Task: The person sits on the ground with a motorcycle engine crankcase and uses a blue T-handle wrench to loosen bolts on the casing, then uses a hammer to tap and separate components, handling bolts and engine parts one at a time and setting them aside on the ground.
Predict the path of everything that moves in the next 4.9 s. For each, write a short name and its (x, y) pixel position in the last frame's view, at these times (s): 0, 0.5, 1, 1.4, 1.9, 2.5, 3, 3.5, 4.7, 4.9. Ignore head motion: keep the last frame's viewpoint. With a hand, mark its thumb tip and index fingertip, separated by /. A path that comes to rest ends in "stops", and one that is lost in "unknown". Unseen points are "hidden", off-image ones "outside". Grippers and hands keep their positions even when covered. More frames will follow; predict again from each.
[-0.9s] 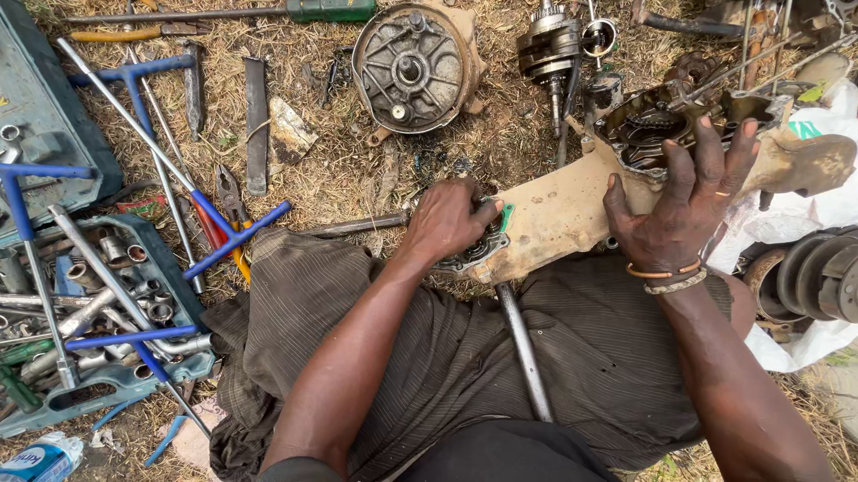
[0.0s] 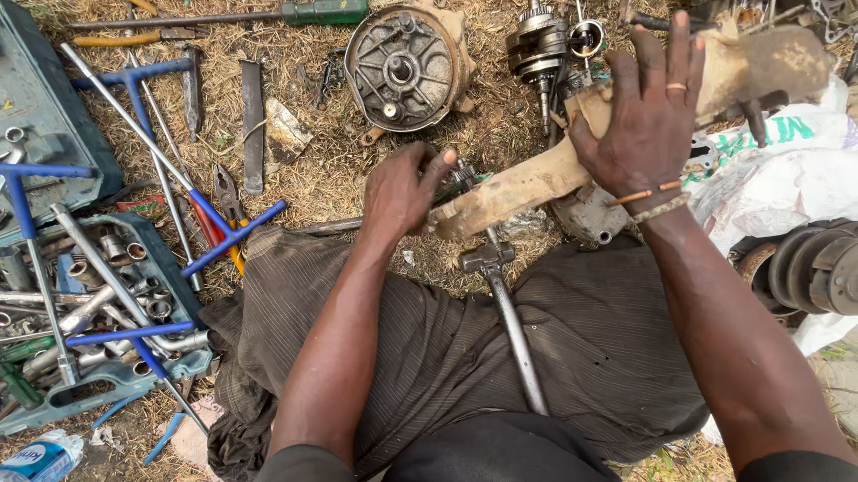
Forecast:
engine crankcase: (623, 131) (616, 117) (607, 89) (555, 75) (557, 79) (564, 124) (579, 116) (586, 113) (558, 71) (558, 71)
steel-handled hammer: (511, 321) (511, 321) (506, 308) (514, 308) (525, 318) (836, 432) outside (782, 353) (478, 308) (467, 307)
left hand: (452, 154)/(434, 166) (457, 224)/(392, 175) (436, 171)/(394, 134) (418, 143)/(353, 146) (437, 150)/(391, 160) (443, 180)/(421, 206) (454, 179)/(431, 199) (469, 166)/(437, 189) (480, 221)/(498, 196) (563, 187)/(567, 165)
right hand: (586, 113)/(620, 61) (587, 106)/(634, 42) (500, 364)/(513, 322) (509, 334)/(507, 294) (506, 304)/(504, 297) (677, 373)/(724, 351) (707, 408)/(752, 383) (645, 344)/(676, 340) (463, 321)/(468, 292) (452, 320)/(457, 294)

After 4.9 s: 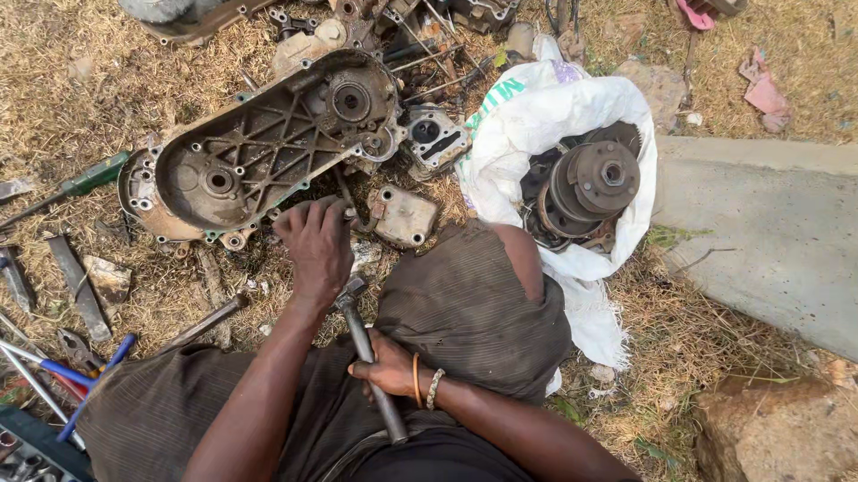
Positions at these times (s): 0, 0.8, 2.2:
left hand: (355, 216)/(346, 198) (268, 240)/(253, 216) (269, 227)/(236, 224)
right hand: (350, 369)/(355, 343) (463, 289)/(467, 258) (398, 270)/(402, 259)

